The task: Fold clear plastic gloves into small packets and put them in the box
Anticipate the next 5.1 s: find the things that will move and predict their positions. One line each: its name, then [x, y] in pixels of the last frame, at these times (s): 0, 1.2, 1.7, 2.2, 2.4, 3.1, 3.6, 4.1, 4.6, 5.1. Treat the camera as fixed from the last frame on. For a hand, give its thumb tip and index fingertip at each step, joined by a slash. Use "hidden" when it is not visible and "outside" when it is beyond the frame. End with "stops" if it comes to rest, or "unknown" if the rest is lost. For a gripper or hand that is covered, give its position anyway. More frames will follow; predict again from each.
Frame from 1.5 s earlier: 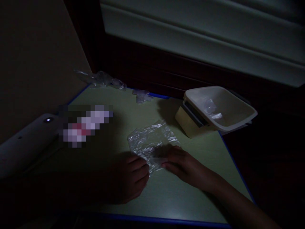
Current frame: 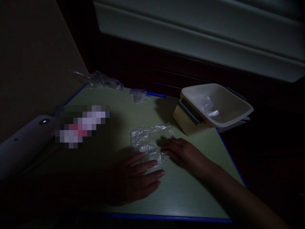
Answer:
clear plastic glove: [152, 144] [152, 141] [152, 146] [149, 146] [148, 148] [148, 149] [148, 153] stops
left hand: [146, 188]/[156, 186] [146, 188]/[153, 167] [140, 173]/[135, 159] [137, 155]/[137, 149] [134, 147]/[136, 144] [132, 130]/[136, 119] [133, 130]/[135, 132] [132, 139]/[136, 138] [129, 140]/[136, 139] [132, 137]/[137, 133]
right hand: [164, 152]/[160, 150] [165, 171]/[161, 155] [173, 158]/[166, 147] [165, 153]/[158, 145] [165, 149]/[158, 143] [162, 135]/[159, 127] [164, 135]/[163, 137] [159, 140]/[150, 134] [169, 147]/[157, 142] [160, 140]/[162, 140]

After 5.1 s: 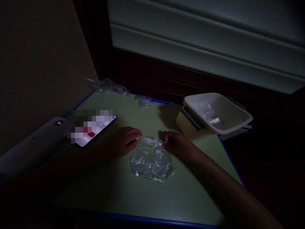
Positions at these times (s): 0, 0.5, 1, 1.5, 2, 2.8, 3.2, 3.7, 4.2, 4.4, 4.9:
clear plastic glove: [152, 158] [151, 155] [151, 158] [151, 159] [146, 161] [151, 159] [150, 161] [150, 161] [146, 161] [142, 159] [139, 160]
left hand: [137, 141]/[142, 136] [138, 142]/[138, 142] [138, 143]/[139, 146] [138, 146]/[138, 151] [131, 162]/[143, 159] [134, 159]/[141, 147] [138, 153]/[142, 150] [135, 155]/[138, 155] [135, 156]/[138, 158] [137, 157]/[139, 158] [127, 191]/[139, 166]
right hand: [163, 145]/[166, 145] [164, 145]/[165, 140] [169, 147]/[166, 149] [167, 155]/[156, 146] [153, 187]/[149, 154] [164, 156]/[164, 150] [161, 162]/[160, 149] [167, 162]/[163, 163] [162, 169]/[153, 153] [144, 191]/[144, 159] [138, 198]/[139, 161]

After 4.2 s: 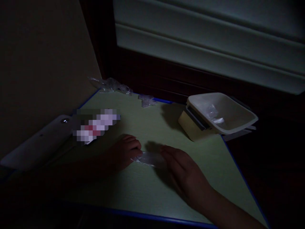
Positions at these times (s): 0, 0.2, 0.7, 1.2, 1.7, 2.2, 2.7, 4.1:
clear plastic glove: [150, 159] [145, 157] [142, 158] [149, 157] [148, 155] [149, 154] [151, 152] [150, 149]
left hand: [138, 154]/[141, 156] [140, 155]/[142, 156] [131, 188]/[142, 164] [133, 187]/[141, 165] [135, 172]/[141, 171] [143, 166]/[144, 166] [145, 164]/[144, 166] [146, 160]/[147, 159]
right hand: [165, 168]/[157, 152] [148, 189]/[147, 158] [141, 195]/[142, 159] [163, 174]/[160, 154] [161, 164]/[151, 160] [161, 166]/[151, 159] [150, 176]/[151, 166] [154, 171]/[149, 163]

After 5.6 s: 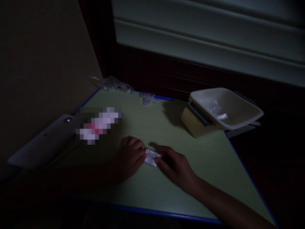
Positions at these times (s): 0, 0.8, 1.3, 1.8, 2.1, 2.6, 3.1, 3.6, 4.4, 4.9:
clear plastic glove: [152, 158] [145, 156] [143, 158] [145, 154] [150, 155] [243, 104] [216, 110] [209, 115] hidden hidden
left hand: [146, 153]/[144, 160] [143, 154]/[138, 155] [141, 154]/[138, 150] [142, 149]/[141, 151] [147, 148]/[145, 151] [207, 130]/[215, 127] [203, 134]/[209, 130] [201, 137]/[206, 132] [132, 138]/[136, 131] [134, 141]/[137, 136]
right hand: [157, 160]/[154, 152] [154, 167]/[148, 163] [151, 153]/[148, 153] [150, 152]/[149, 146] [157, 152]/[153, 155] [246, 103]/[240, 106] [218, 116]/[217, 114] [209, 119]/[208, 116] [148, 105]/[148, 103] unknown

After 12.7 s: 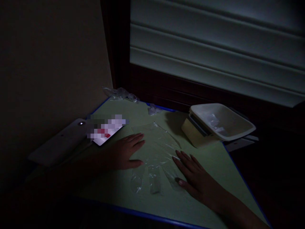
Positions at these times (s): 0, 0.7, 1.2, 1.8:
left hand: [141, 162]/[145, 143] [141, 166]/[146, 144] [139, 155]/[146, 146] [137, 156]/[144, 148]
right hand: [179, 181]/[172, 159] [181, 147]/[177, 145] [152, 162]/[155, 165] [144, 183]/[139, 181]

